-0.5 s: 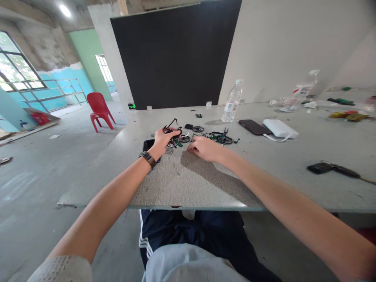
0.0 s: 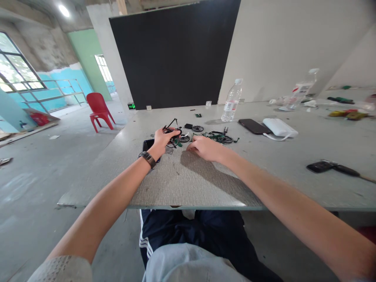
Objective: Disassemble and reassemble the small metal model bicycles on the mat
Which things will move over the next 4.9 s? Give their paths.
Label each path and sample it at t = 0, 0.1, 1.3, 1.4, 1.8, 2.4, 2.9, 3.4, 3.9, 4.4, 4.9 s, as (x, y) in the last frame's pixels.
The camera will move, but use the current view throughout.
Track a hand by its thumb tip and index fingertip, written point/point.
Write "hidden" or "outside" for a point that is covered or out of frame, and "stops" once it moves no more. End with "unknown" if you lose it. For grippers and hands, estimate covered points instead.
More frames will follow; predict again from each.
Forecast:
black model bicycle frame with wheel: (173, 133) (173, 133) (180, 134) (180, 134) (179, 134) (180, 134) (179, 134) (178, 132) (179, 132) (177, 130) (188, 134)
left hand: (181, 131)/(176, 130) (181, 131)/(176, 129) (185, 136)/(183, 133) (185, 136)/(183, 134) (184, 136)/(182, 134) (185, 136)/(182, 134) (184, 135)/(182, 133) (182, 134)/(180, 132) (183, 135)/(182, 132) (183, 133)/(181, 130) (191, 137)/(190, 132)

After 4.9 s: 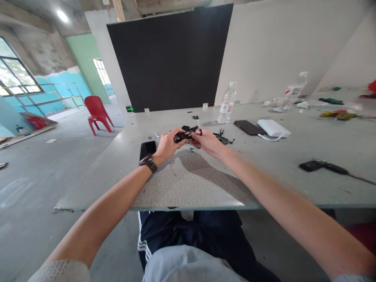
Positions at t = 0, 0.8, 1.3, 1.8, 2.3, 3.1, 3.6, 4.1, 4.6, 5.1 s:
black model bicycle frame with wheel: (184, 136) (184, 134) (181, 134) (172, 133) (171, 133) (155, 126) (162, 128) (166, 128) (168, 130) (169, 130)
left hand: (188, 139)/(187, 134) (187, 141)/(189, 136) (182, 134)/(182, 136) (176, 131)/(175, 133) (175, 132)/(174, 134) (159, 124)/(158, 127) (166, 126)/(165, 129) (171, 129)/(169, 132) stops
right hand: (189, 132)/(195, 135) (190, 132)/(202, 132) (184, 134)/(196, 136) (211, 126)/(205, 127) (194, 143)/(194, 144) (214, 138)/(213, 139) (213, 140)/(209, 140) (212, 134)/(209, 134) (224, 138)/(222, 136) (218, 140)/(216, 139)

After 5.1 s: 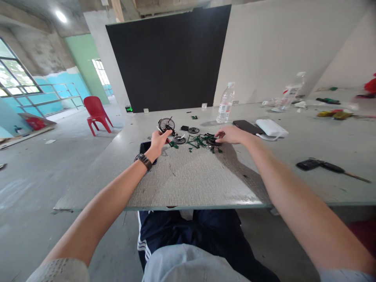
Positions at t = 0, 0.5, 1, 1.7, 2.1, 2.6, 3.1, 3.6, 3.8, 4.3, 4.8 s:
black model bicycle frame with wheel: (168, 130) (170, 130) (172, 132) (175, 133) stops
left hand: (172, 130)/(169, 134) (173, 132)/(171, 135) (176, 132)/(175, 135) (177, 132)/(177, 133) (178, 132)/(177, 133) (178, 133)/(178, 135) (180, 134)/(178, 135) (182, 134)/(180, 135) stops
right hand: (216, 140)/(215, 138) (207, 133)/(204, 134) (205, 127)/(201, 128) (185, 134)/(182, 135) (183, 136)/(181, 136) (183, 135)/(182, 135) (181, 134)/(182, 134) (183, 133)/(185, 134) stops

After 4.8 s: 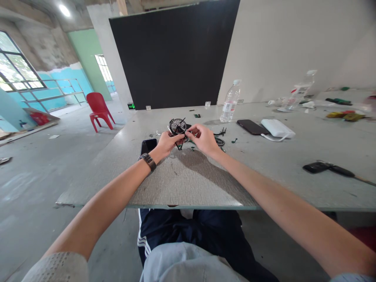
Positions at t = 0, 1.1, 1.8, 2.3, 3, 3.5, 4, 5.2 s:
right hand: (185, 132)/(188, 133) (225, 132)/(222, 133) (224, 136)/(219, 135) (223, 136)/(218, 137) (224, 136)/(219, 137) (225, 136)/(219, 136) (225, 136)/(219, 136) (192, 135)/(188, 138)

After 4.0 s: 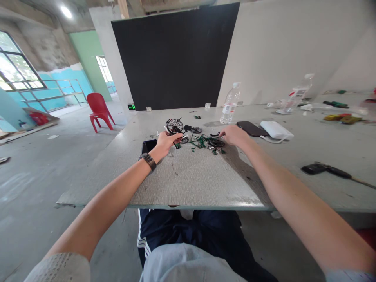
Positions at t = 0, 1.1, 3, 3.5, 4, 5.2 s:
black model bicycle frame with wheel: (176, 132) (178, 132) (180, 133) (182, 133) (181, 133) (183, 135)
left hand: (183, 134)/(180, 134) (185, 137)/(181, 140) (187, 135)/(184, 137) (189, 136)/(186, 136) (189, 135)/(185, 136) (191, 137)/(188, 138)
right hand: (225, 137)/(219, 137) (192, 136)/(188, 139) (200, 171)/(198, 181) unknown

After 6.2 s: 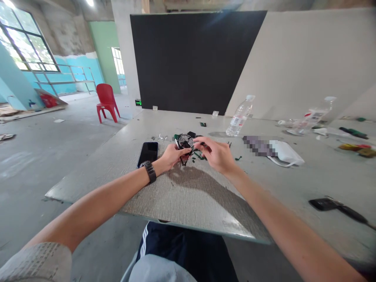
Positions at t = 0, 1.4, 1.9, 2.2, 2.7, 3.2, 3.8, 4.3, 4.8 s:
right hand: (198, 145)/(192, 141) (200, 144)/(193, 138) (198, 144)/(192, 144) (197, 143)/(195, 146) (195, 143)/(197, 146) (197, 141)/(199, 145) (199, 149)/(198, 149) (199, 156)/(196, 155) (205, 152)/(199, 150)

